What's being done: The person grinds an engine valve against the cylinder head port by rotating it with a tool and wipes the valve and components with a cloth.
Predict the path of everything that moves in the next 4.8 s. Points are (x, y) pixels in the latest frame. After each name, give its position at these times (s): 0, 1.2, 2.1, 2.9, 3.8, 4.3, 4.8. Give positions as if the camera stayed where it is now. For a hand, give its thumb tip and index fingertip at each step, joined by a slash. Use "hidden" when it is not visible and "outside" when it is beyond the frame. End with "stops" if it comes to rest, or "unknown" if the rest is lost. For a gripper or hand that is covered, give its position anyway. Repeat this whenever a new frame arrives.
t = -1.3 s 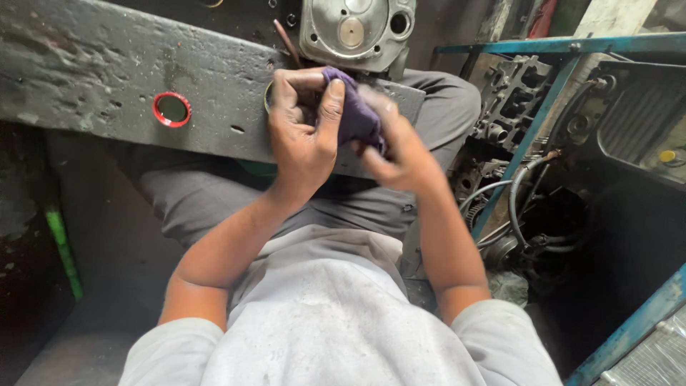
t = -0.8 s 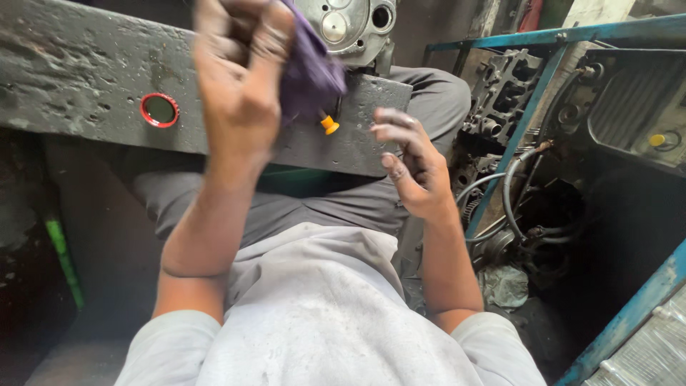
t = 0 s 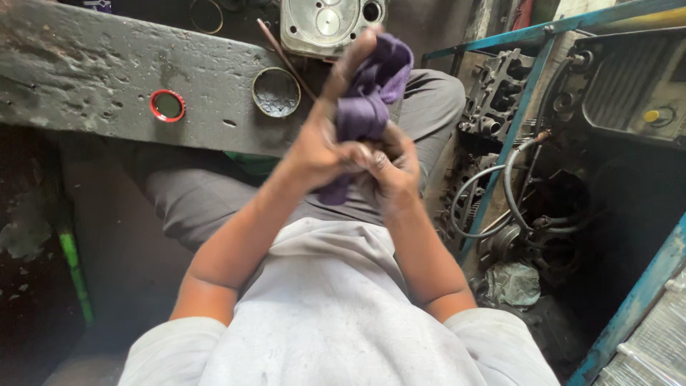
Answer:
purple cloth: (367, 102) (321, 160) (358, 165) (359, 153) (351, 157) (333, 164) (347, 147)
left hand: (365, 118)/(371, 55) (251, 69)/(287, 83) (372, 137)/(367, 129) (336, 135)/(341, 120) (346, 140)/(348, 124) (311, 98)/(311, 89) (321, 115)/(313, 103)
right hand: (373, 156)/(359, 128) (346, 191)/(338, 177) (374, 163)/(366, 142) (411, 115)/(408, 124) (383, 126)/(383, 131) (335, 163)/(334, 146) (342, 53)/(337, 44)

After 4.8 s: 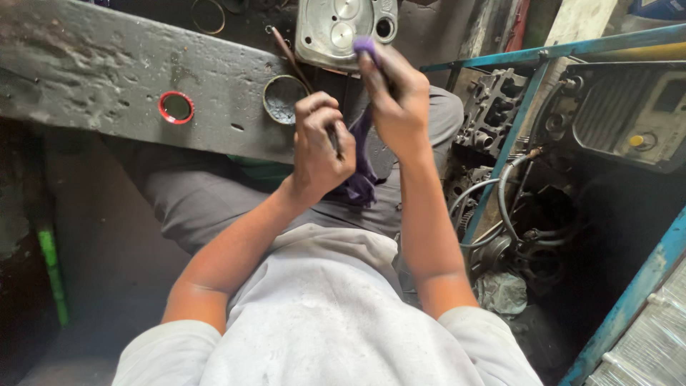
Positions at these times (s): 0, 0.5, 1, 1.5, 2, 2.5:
purple cloth: (361, 155) (355, 157) (360, 151) (358, 148) (346, 143) (340, 144)
left hand: (338, 123)/(334, 112) (303, 112)/(296, 92) (294, 109)/(282, 90) (296, 107)/(284, 89) (343, 128)/(326, 84) (333, 107)/(340, 104)
right hand: (363, 65)/(357, 56) (326, 30)/(331, 17) (347, 31)/(352, 16) (343, 29)/(349, 13) (356, 127)/(347, 93) (353, 141)/(370, 126)

